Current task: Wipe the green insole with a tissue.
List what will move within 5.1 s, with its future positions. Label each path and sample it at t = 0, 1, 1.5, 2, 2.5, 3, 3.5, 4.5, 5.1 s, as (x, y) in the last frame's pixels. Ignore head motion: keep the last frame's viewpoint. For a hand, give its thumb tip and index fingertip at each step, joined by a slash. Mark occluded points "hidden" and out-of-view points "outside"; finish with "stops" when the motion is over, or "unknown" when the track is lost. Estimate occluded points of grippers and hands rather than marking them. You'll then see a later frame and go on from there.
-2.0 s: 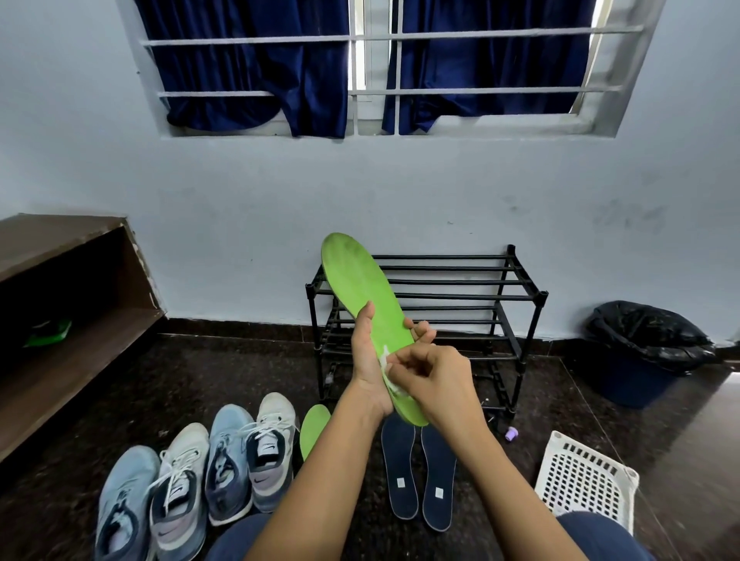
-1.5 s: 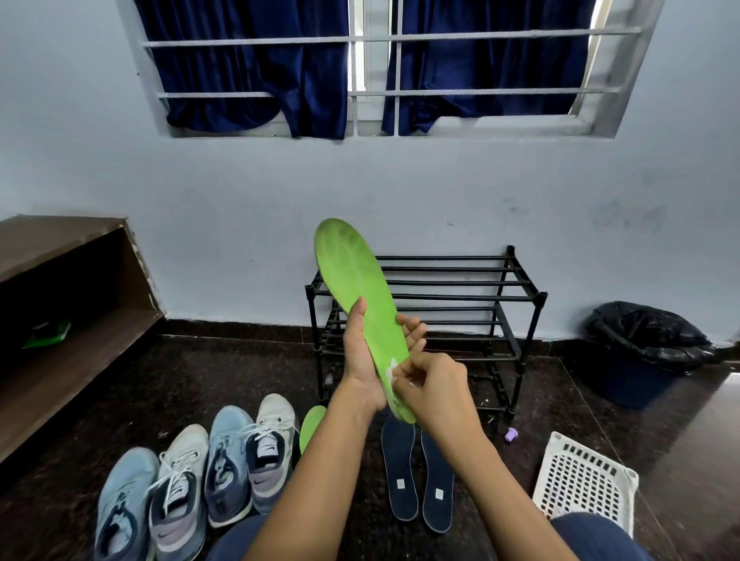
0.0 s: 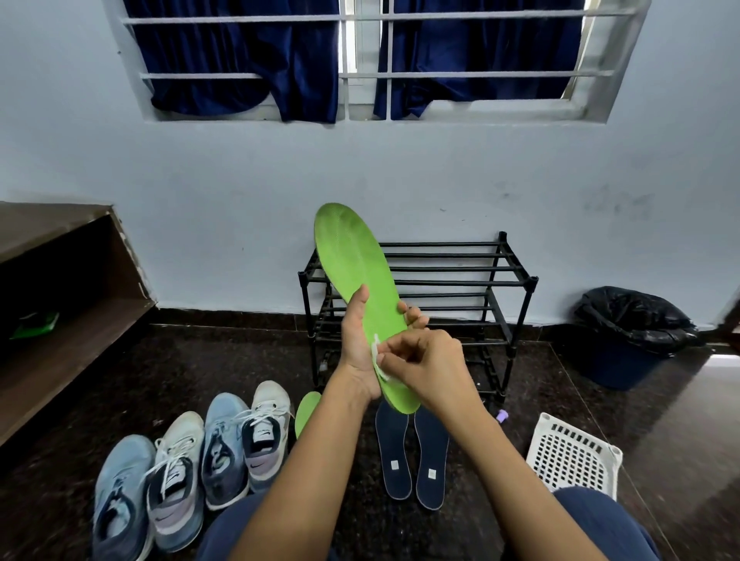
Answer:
green insole: (370, 303) (339, 301) (350, 294) (359, 296) (359, 291) (364, 298) (358, 299) (382, 314) (369, 314)
white tissue: (378, 356) (380, 389) (396, 387) (379, 339) (397, 348) (386, 355) (385, 340) (393, 334) (374, 353)
left hand: (371, 283)/(405, 309) (326, 280)/(371, 293) (346, 277)/(388, 292) (358, 283)/(399, 302) (368, 286)/(398, 299) (375, 282)/(402, 294) (357, 278)/(394, 286) (388, 291)/(415, 303) (349, 283)/(397, 297)
right hand: (380, 358)/(377, 353) (374, 388)/(377, 384) (393, 374)/(394, 381) (386, 348)/(379, 339) (403, 345)/(396, 348) (388, 355)/(385, 349) (393, 346)/(385, 340) (400, 340)/(392, 335) (379, 355)/(372, 346)

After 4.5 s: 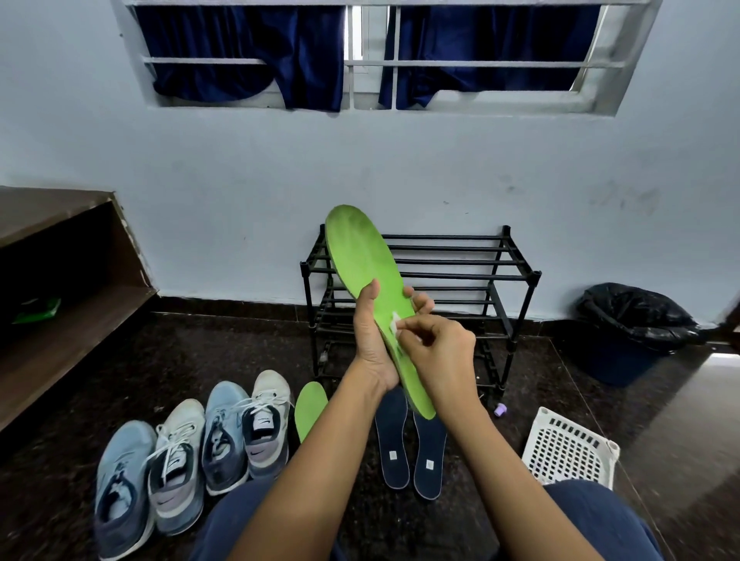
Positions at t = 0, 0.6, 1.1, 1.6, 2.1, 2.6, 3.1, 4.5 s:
green insole: (385, 304) (371, 303) (380, 306) (406, 324) (376, 319) (391, 318) (402, 320) (375, 309)
white tissue: (395, 324) (377, 343) (386, 336) (408, 320) (380, 353) (394, 324) (393, 331) (388, 367)
left hand: (391, 280)/(418, 294) (352, 273)/(400, 288) (375, 273)/(412, 292) (408, 298)/(439, 322) (361, 283)/(401, 300) (401, 291)/(426, 304) (403, 291)/(434, 308) (368, 277)/(410, 285)
right hand: (402, 331)/(395, 325) (381, 345)/(374, 336) (394, 344)/(386, 335) (416, 327)/(407, 319) (386, 355)/(378, 348) (404, 334)/(394, 327) (402, 334)/(392, 325) (386, 362)/(382, 356)

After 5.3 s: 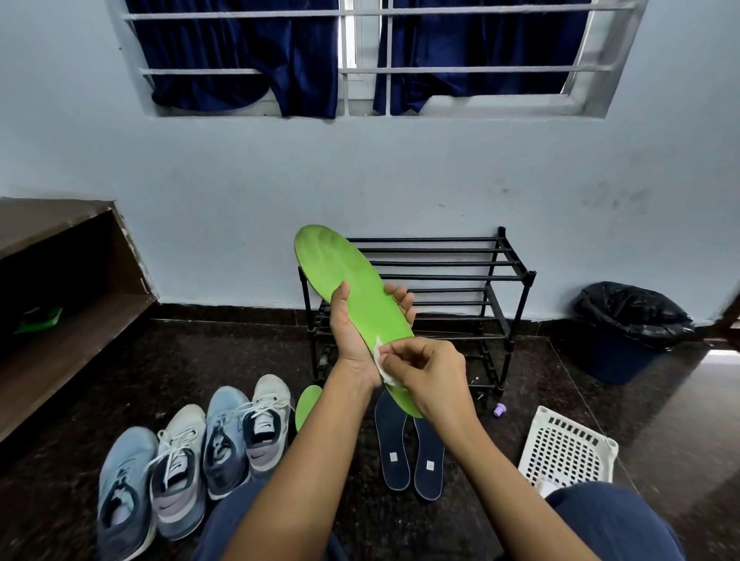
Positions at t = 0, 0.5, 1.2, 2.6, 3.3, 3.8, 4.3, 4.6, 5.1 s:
green insole: (369, 313) (390, 321) (399, 320) (400, 323) (402, 325) (400, 331) (413, 340) (402, 342) (410, 334)
white tissue: (382, 361) (407, 326) (410, 330) (409, 327) (402, 339) (397, 349) (423, 327) (403, 337) (406, 336)
left hand: (355, 278)/(399, 289) (395, 290)/(422, 306) (408, 295)/(433, 306) (405, 284)/(435, 289) (399, 287)/(436, 294) (397, 293)/(434, 299) (422, 301)/(449, 309) (409, 304)/(440, 305) (410, 293)/(447, 301)
right hand: (382, 356)/(378, 353) (417, 333)/(407, 325) (415, 334)/(408, 330) (415, 329)/(408, 326) (405, 339)/(400, 338) (403, 348)/(396, 342) (432, 328)/(427, 324) (412, 343)/(404, 336) (411, 334)/(406, 332)

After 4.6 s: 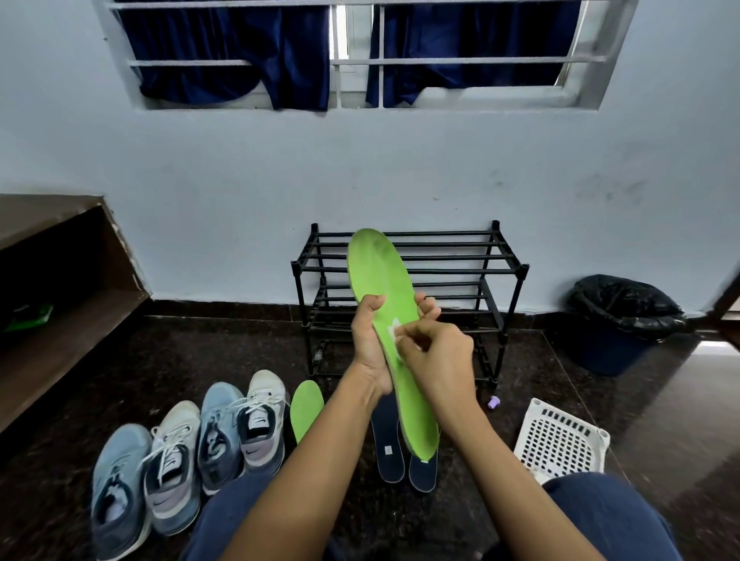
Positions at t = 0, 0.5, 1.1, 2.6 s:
green insole: (393, 335) (401, 328) (395, 318) (369, 320)
white tissue: (394, 331) (398, 329) (382, 346) (373, 350)
left hand: (399, 297)/(432, 299) (400, 286)/(439, 294) (386, 272)/(434, 286) (355, 267)/(403, 272)
right hand: (404, 336)/(396, 330) (403, 328)/(398, 326) (384, 341)/(380, 336) (382, 354)/(372, 350)

